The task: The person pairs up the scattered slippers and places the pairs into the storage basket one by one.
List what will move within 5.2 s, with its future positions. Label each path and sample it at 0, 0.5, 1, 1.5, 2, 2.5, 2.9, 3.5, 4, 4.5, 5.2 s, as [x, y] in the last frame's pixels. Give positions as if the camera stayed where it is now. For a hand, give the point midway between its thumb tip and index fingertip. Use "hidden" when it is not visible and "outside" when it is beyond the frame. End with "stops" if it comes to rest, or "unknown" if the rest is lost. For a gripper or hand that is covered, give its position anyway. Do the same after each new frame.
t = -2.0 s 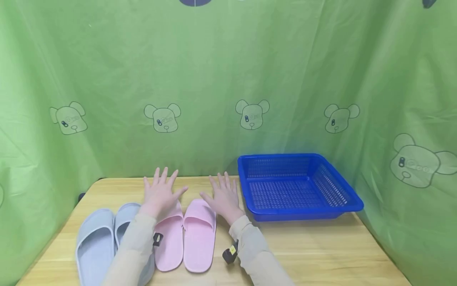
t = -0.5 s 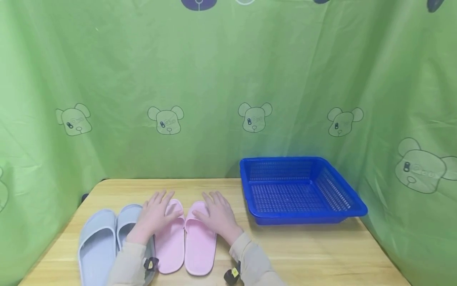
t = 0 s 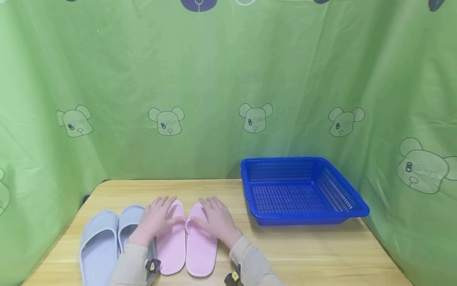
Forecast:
pink slipper: [171, 238] [171, 237] [171, 236] [171, 237] [172, 235] [171, 232] [171, 230] [169, 223] [166, 218] [163, 210] [163, 203]
pink slipper: [202, 238] [202, 237] [202, 238] [203, 238] [204, 234] [204, 231] [205, 227] [204, 221] [206, 214] [209, 206] [212, 198]
left hand: [191, 205] [192, 210] [191, 211] [191, 211] [190, 209] [189, 206] [187, 203] [181, 198] [175, 195] [171, 189] [166, 186]
right hand: [208, 206] [206, 211] [206, 212] [208, 209] [210, 206] [211, 204] [212, 201] [214, 196] [218, 190] [224, 184] [229, 180]

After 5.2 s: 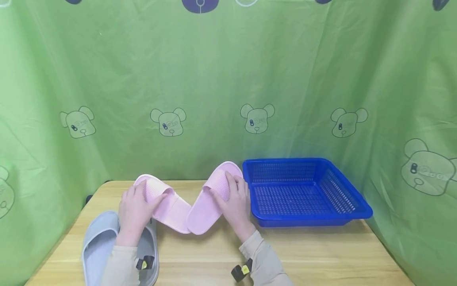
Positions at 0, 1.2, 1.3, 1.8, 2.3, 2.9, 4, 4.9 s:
pink slipper: [164, 204] [170, 202] [171, 202] [172, 203] [171, 204] [172, 205] [177, 206] [171, 204]
left hand: [168, 187] [171, 189] [172, 189] [174, 191] [177, 192] [181, 196] [185, 198] [177, 196]

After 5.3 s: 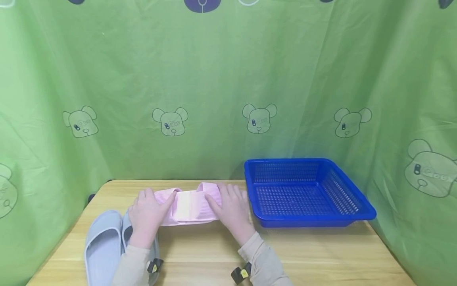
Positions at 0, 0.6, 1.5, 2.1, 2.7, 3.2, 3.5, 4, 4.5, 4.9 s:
pink slipper: [170, 204] [167, 204] [163, 203] [162, 204] [161, 203] [162, 204] [163, 204] [164, 204] stops
pink slipper: [204, 202] [201, 201] [199, 199] [198, 200] [196, 200] [196, 200] [195, 201] [193, 202] stops
left hand: [177, 195] [174, 195] [171, 194] [169, 194] [168, 194] [169, 193] [171, 193] [171, 193] stops
right hand: [224, 189] [220, 191] [217, 193] [215, 198] [214, 201] [213, 201] [212, 201] [211, 202] stops

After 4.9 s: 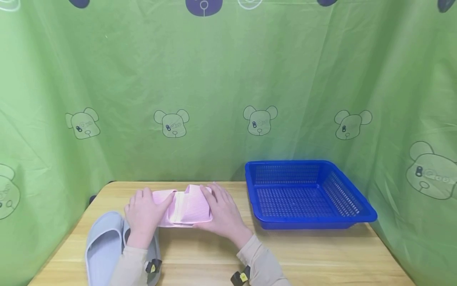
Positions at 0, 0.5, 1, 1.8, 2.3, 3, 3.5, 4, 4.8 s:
pink slipper: [167, 207] [169, 207] [170, 207] [171, 209] [172, 209] [172, 208] [174, 207] [177, 206] [178, 206]
left hand: [175, 195] [177, 196] [178, 197] [180, 198] [181, 199] [181, 198] [182, 198] [186, 198] [188, 198]

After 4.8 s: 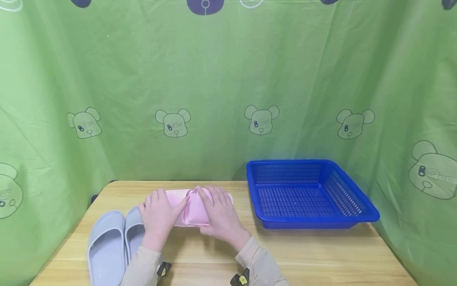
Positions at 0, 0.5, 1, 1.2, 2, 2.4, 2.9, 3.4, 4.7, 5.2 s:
pink slipper: [180, 205] [182, 204] [184, 202] [187, 200] [200, 193] [207, 188] [219, 180] [231, 176] [243, 173] [249, 172]
pink slipper: [197, 207] [200, 205] [203, 203] [206, 201] [217, 194] [225, 190] [236, 184] [247, 180] [261, 177] [267, 176]
left hand: [189, 197] [191, 195] [192, 194] [193, 194] [196, 195] [202, 197] [212, 202] [219, 206] [251, 212] [263, 216]
right hand: [211, 206] [214, 203] [218, 202] [221, 200] [233, 192] [240, 188] [252, 183] [263, 179] [276, 177] [283, 175]

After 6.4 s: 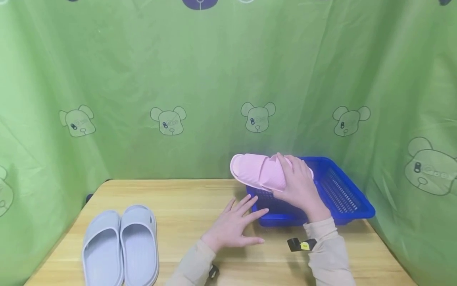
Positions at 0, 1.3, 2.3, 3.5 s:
pink slipper: [254, 170] [266, 169] [271, 168] [272, 169]
pink slipper: [272, 173] [284, 170] [289, 168] [288, 167]
right hand: [287, 172] [297, 169] [302, 167] [298, 165]

